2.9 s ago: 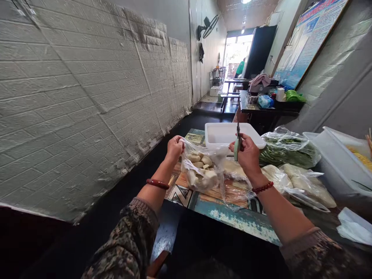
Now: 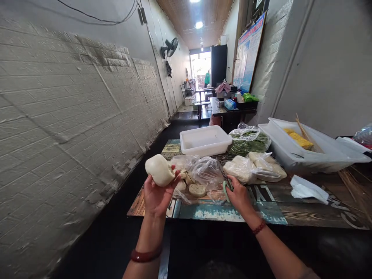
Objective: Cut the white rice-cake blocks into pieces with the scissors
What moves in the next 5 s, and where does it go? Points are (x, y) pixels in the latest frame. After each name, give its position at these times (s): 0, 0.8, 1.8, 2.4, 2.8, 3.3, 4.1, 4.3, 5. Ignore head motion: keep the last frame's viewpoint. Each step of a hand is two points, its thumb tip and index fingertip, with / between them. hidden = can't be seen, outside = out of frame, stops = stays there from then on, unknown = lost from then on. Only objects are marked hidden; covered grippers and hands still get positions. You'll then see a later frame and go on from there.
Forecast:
green-handled scissors: (225, 184) (210, 179) (205, 185) (202, 186) (186, 181) (197, 172) (196, 166) (185, 172) (209, 169)
white rice-cake block: (160, 170) (183, 178) (190, 210) (182, 210) (167, 224) (165, 216) (177, 206) (170, 212) (160, 197)
crumpled clear plastic bag: (207, 172) (207, 172) (211, 169) (212, 169) (219, 181) (239, 187) (245, 191) stops
left hand: (156, 171)/(168, 164) (177, 175)/(186, 173) (189, 222)/(193, 205) (179, 221)/(184, 208) (157, 242)/(168, 215) (155, 229)/(165, 205) (172, 212)/(178, 197) (165, 220)/(172, 202) (155, 202)/(160, 189)
right hand: (225, 183)/(226, 175) (208, 177)/(209, 171) (205, 190)/(202, 180) (205, 191)/(202, 183) (187, 187)/(186, 178) (199, 177)/(198, 171) (191, 170)/(191, 164) (187, 179)/(185, 172) (205, 175)/(205, 165)

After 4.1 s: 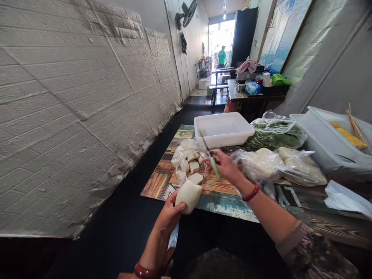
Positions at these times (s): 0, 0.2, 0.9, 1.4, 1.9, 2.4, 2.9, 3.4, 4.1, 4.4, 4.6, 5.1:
green-handled scissors: (211, 157) (197, 161) (227, 162) (213, 172) (215, 175) (214, 179) stops
white rice-cake block: (188, 196) (182, 201) (170, 188) (184, 175) (189, 171) stops
left hand: (184, 205)/(190, 188) (176, 212)/(184, 192) (167, 193)/(172, 178) (183, 172)/(185, 165) (191, 171)/(189, 164) (193, 173)/(191, 165) (193, 173)/(192, 167) (189, 171)/(192, 168) (190, 170)/(191, 168) (190, 168)/(192, 165) stops
right hand: (206, 161)/(206, 154) (200, 170)/(198, 162) (222, 169)/(221, 158) (210, 182)/(204, 166) (215, 189)/(206, 168) (216, 193)/(206, 171) (215, 189)/(206, 177) (215, 189)/(206, 175) (215, 193)/(206, 174) (213, 187)/(205, 175) (212, 187)/(205, 176) (215, 190)/(206, 175)

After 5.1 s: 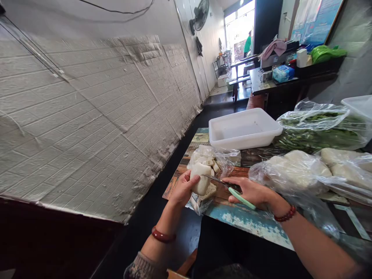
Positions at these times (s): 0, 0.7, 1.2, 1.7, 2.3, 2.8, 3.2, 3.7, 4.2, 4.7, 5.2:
white rice-cake block: (201, 178) (208, 178) (204, 180) (206, 178) (206, 181) (209, 180) (207, 182) (201, 182) (198, 176) (201, 174) (203, 175)
left hand: (200, 178)/(203, 172) (208, 178)/(210, 175) (205, 179)/(208, 174) (205, 179)/(208, 175) (208, 181)/(210, 179) (208, 180)/(211, 181) (207, 180)/(209, 182) (199, 176)/(202, 174) (196, 177)/(198, 168) (200, 177)/(203, 170) (202, 178)/(206, 171)
right hand: (229, 200)/(219, 182) (225, 199)/(218, 181) (225, 196)/(218, 186) (227, 202)/(219, 180) (224, 196)/(217, 185) (225, 196)/(217, 180) (222, 195)/(216, 189) (221, 190)/(226, 194) (228, 201)/(221, 179) (229, 205)/(221, 179) (229, 206)/(220, 180)

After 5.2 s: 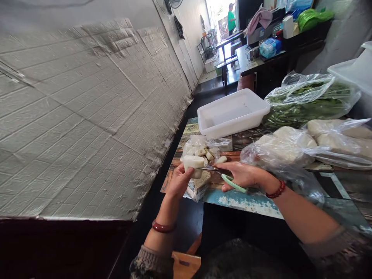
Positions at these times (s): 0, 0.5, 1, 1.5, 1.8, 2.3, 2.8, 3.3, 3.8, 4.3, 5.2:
left hand: (192, 169)/(197, 162) (190, 168)/(197, 162) (194, 170)/(200, 165) (195, 170)/(200, 166) (193, 171)/(198, 167) (189, 168)/(198, 166) (195, 168)/(201, 165) (192, 168)/(198, 164) (192, 167)/(197, 162) (195, 167)/(201, 165) (195, 167)/(199, 173)
right hand: (222, 191)/(212, 168) (219, 183)/(213, 172) (221, 186)/(213, 169) (219, 185)/(213, 172) (216, 184)/(211, 177) (219, 186)/(214, 171) (219, 186)/(212, 170) (217, 182)/(213, 173) (220, 186)/(213, 168) (221, 187)/(212, 170) (218, 185)/(213, 177)

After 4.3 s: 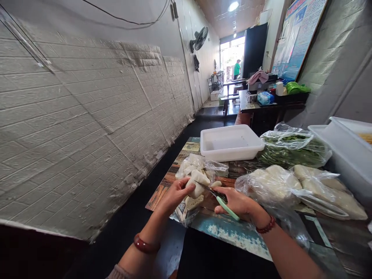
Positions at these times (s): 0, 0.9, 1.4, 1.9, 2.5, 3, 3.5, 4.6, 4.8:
white rice-cake block: (198, 184) (197, 186) (194, 186) (194, 184) (196, 189) (196, 190) (190, 190) (185, 179) (188, 179)
left hand: (196, 186)/(200, 185) (195, 186)/(197, 192) (192, 185)/(193, 187) (189, 182)/(192, 183) (194, 186)/(198, 188) (195, 188)/(196, 189) (189, 188)/(190, 184) (186, 185)/(187, 175) (189, 185)/(189, 179)
right hand: (215, 213)/(208, 192) (213, 209)/(209, 200) (212, 209)/(212, 206) (217, 217)/(211, 205) (214, 216)/(208, 195) (209, 207)/(214, 209) (207, 206)/(214, 208) (215, 218)/(208, 193) (215, 218)/(208, 193)

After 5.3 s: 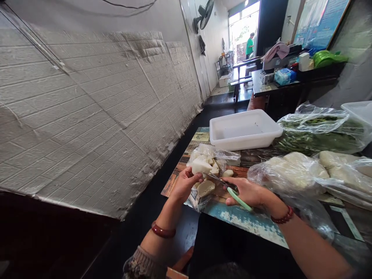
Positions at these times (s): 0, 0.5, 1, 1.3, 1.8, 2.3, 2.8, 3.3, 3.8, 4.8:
green-handled scissors: (228, 188) (228, 187) (228, 185) (228, 187) (228, 187) (230, 187) (229, 186) (228, 189) (224, 194) (217, 194)
white rice-cake block: (200, 167) (199, 170) (199, 167) (200, 166) (198, 166) (202, 166) (205, 166) (201, 172) (191, 179) (193, 187)
left hand: (202, 175)/(203, 170) (201, 175)/(203, 171) (198, 173)/(201, 171) (199, 171)/(201, 168) (197, 170)/(200, 167) (201, 171)/(204, 168) (204, 170)/(207, 169) (201, 175)/(205, 177) (190, 181)/(196, 178) (191, 183)/(199, 187)
right hand: (226, 203)/(219, 182) (225, 199)/(220, 183) (225, 194)/(221, 182) (226, 200)/(220, 181) (226, 202)/(219, 183) (227, 202)/(219, 183) (226, 202)/(219, 184) (223, 197)/(219, 191) (219, 203)/(217, 193) (209, 203)/(210, 196)

